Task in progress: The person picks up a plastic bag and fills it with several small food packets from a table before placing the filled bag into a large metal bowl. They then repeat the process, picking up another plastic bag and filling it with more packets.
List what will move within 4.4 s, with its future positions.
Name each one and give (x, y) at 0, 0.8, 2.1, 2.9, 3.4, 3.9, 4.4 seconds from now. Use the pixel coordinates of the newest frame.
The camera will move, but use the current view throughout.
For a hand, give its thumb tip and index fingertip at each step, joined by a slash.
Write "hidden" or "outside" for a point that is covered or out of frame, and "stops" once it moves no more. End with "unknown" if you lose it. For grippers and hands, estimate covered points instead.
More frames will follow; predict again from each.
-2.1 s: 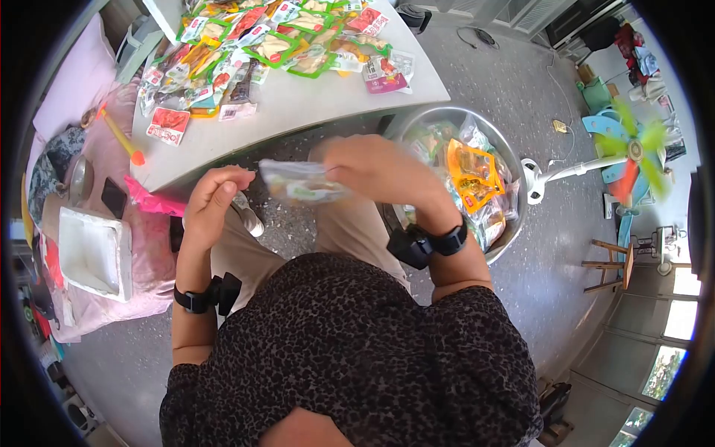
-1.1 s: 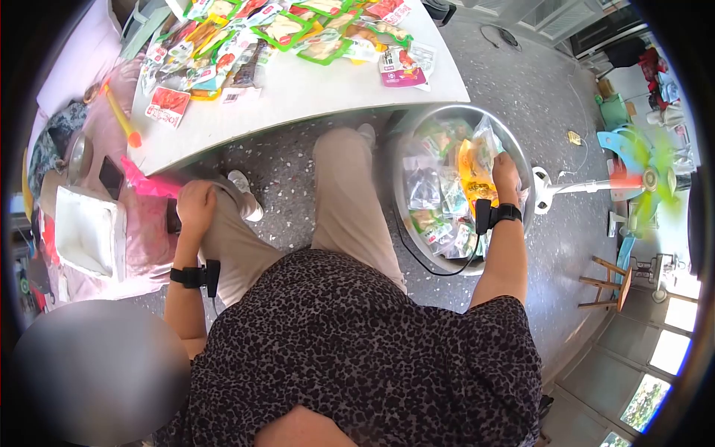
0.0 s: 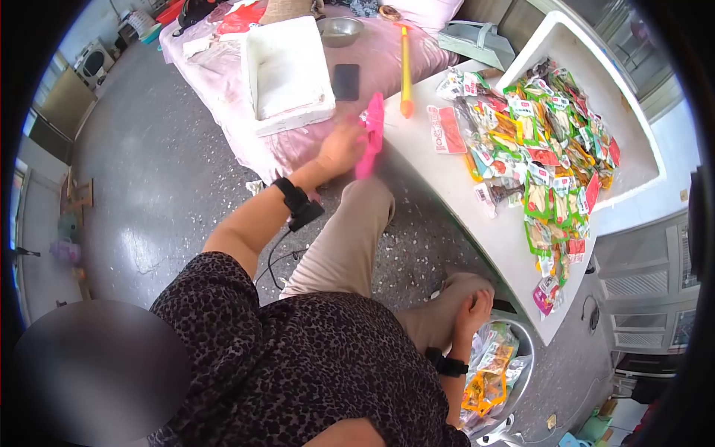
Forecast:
clear plastic zip bag: hidden hidden (391, 215) (396, 219) (410, 211) (433, 207) (465, 200)
left hand: (364, 143)/(367, 132) (285, 97)/(283, 97) (415, 241)/(412, 241) (414, 244)/(418, 246) (416, 233)/(416, 230) (435, 190)/(444, 181) (458, 191)/(455, 188)
right hand: (471, 298)/(478, 292) (473, 297)/(478, 292) (423, 241)/(418, 234) (420, 244)/(418, 235) (428, 241)/(426, 236) (446, 215)/(453, 203) (491, 212)/(495, 207)

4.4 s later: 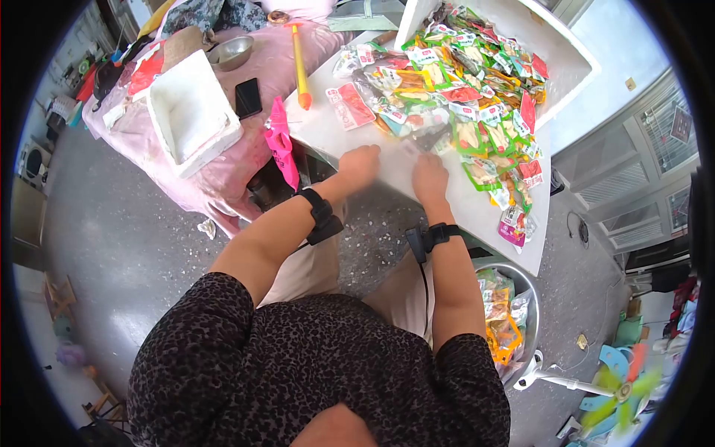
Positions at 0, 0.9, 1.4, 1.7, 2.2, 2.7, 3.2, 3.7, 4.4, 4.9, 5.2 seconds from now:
clear plastic zip bag: (385, 164) (378, 174) (377, 167) (370, 162) (373, 166) (372, 160) (373, 164) (377, 164) (376, 157) (372, 154) (377, 148)
dark meat snack packet with red-white label: (429, 139) (426, 196) (415, 184) (412, 183) (415, 200) (401, 183) (396, 187) (393, 180) (375, 152) stops
left hand: (374, 159)/(372, 157) (396, 168)/(395, 166) (402, 175)/(392, 169) (390, 155)/(378, 157) (393, 167)/(386, 158) (399, 179)/(396, 177) (402, 190)/(400, 186) (408, 191)/(405, 189) (413, 185)/(411, 183) (412, 176)/(413, 172) (404, 179)/(408, 172)
right hand: (419, 166)/(421, 160) (438, 162)/(437, 162) (411, 157)/(413, 152) (423, 196)/(429, 177) (439, 206)/(438, 207) (420, 178)/(420, 179) (416, 195)/(415, 197) (400, 207)/(399, 200) (414, 179)/(413, 169) (419, 174)/(418, 167) (443, 156)/(443, 151)

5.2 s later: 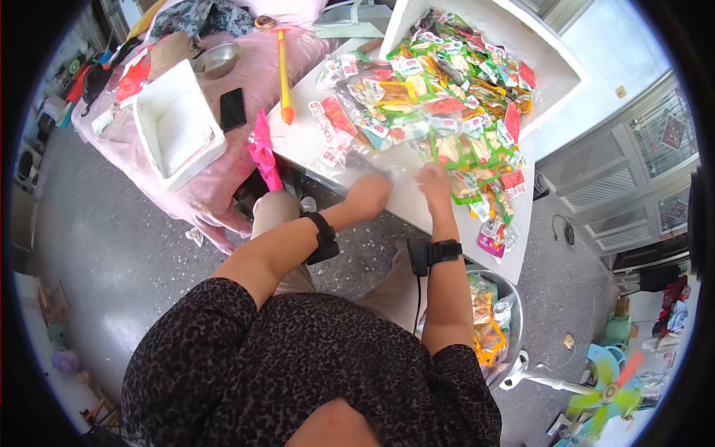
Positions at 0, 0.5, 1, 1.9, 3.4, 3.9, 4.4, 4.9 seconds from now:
dark meat snack packet with red-white label: hidden hidden hidden (485, 184) (433, 222) (412, 223) (374, 183) (362, 168)
green-edged snack packet: (448, 149) (431, 150) (422, 166) stops
left hand: (383, 195)/(387, 188) (383, 197)/(389, 189) (384, 197)/(389, 189) (389, 195)/(392, 182) (392, 216)/(388, 193) (382, 204)/(378, 200) (391, 205)/(387, 201) (389, 201)/(386, 198)
right hand: (423, 172)/(423, 166) (448, 150)/(451, 141) (458, 133)/(457, 134) (491, 182)/(492, 176) (445, 242)/(448, 235) (431, 234)/(431, 229) (400, 190)/(397, 187) (385, 189)/(382, 182)

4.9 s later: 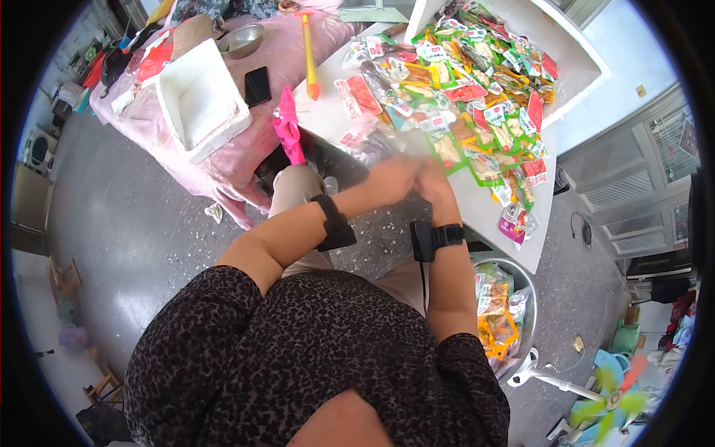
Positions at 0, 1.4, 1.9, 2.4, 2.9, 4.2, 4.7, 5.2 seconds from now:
clear plastic zip bag: (382, 149) (406, 138) stops
dark meat snack packet with red-white label: (373, 150) (396, 140) (395, 141) (395, 138) (395, 139) (395, 141) (396, 133) (396, 133)
dark meat snack packet with red-white label: (387, 143) (411, 131) (411, 132) (411, 130) (412, 131) (411, 134) (414, 129) (414, 129)
dark meat snack packet with red-white label: (378, 85) hidden hidden hidden (386, 69) (390, 69) (446, 170) (431, 226)
left hand: (413, 175)/(411, 172) (385, 93)/(386, 84) (381, 92)/(392, 86) (390, 84)/(394, 83) (380, 75)/(387, 72) (390, 74)/(396, 74) (438, 174)/(441, 174) (422, 224)/(429, 223)
right hand: (409, 165)/(407, 158) (443, 169)/(446, 163) (441, 171)/(446, 163) (442, 170)/(445, 165) (442, 170)/(446, 165) (444, 170)/(449, 163) (444, 192)/(448, 182) (443, 229)/(438, 225)

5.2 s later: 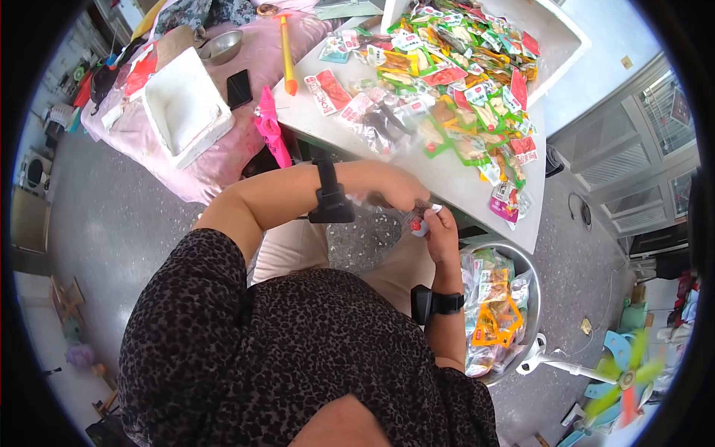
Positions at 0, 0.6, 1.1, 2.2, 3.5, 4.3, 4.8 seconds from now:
clear plastic zip bag: (381, 123) (382, 125) (383, 129) (380, 139) (376, 134) (390, 138) (361, 206)
dark meat snack packet with red-white label: (411, 205) (444, 190) (436, 184) (423, 170) (379, 130) hidden hidden
left hand: (404, 205)/(413, 205) (403, 162)/(400, 155) (399, 162)/(397, 158) (394, 171)/(400, 161) (382, 182)/(387, 168) (363, 151)/(374, 143) (357, 179)/(366, 177)
right hand: (428, 210)/(422, 207) (473, 211)/(467, 207) (466, 203)/(460, 200) (452, 183)/(446, 182) (408, 163)/(408, 158) (423, 137)/(424, 132) (387, 215)/(397, 194)

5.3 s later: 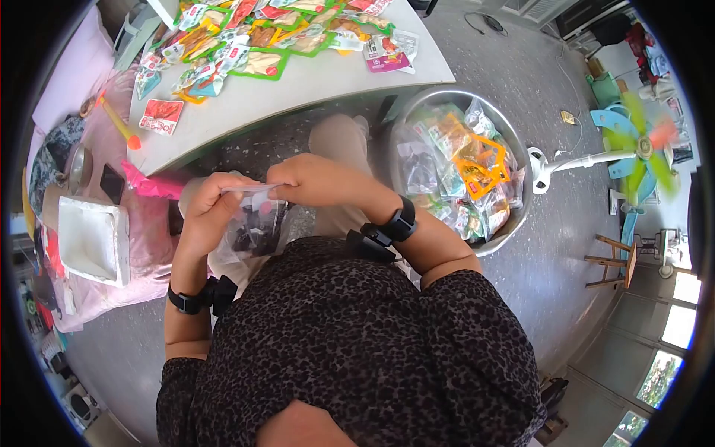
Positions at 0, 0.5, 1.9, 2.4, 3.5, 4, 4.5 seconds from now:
clear plastic zip bag: (256, 221) (411, 146) (412, 155) hidden hidden hidden hidden
clear plastic zip bag: hidden hidden hidden hidden (101, 217) (198, 205) (199, 196)
left hand: (237, 194)/(246, 184) (236, 185)/(242, 182) (219, 189)/(221, 189) (118, 222)/(113, 219) (101, 220)/(105, 220) (217, 193)/(219, 197) (238, 196)/(229, 186)
right hand: (274, 198)/(282, 191) (453, 143)/(452, 144) (417, 136)/(415, 132) (321, 144)/(318, 136) (305, 142)/(302, 132) (216, 190)/(218, 192) (228, 178)/(224, 183)

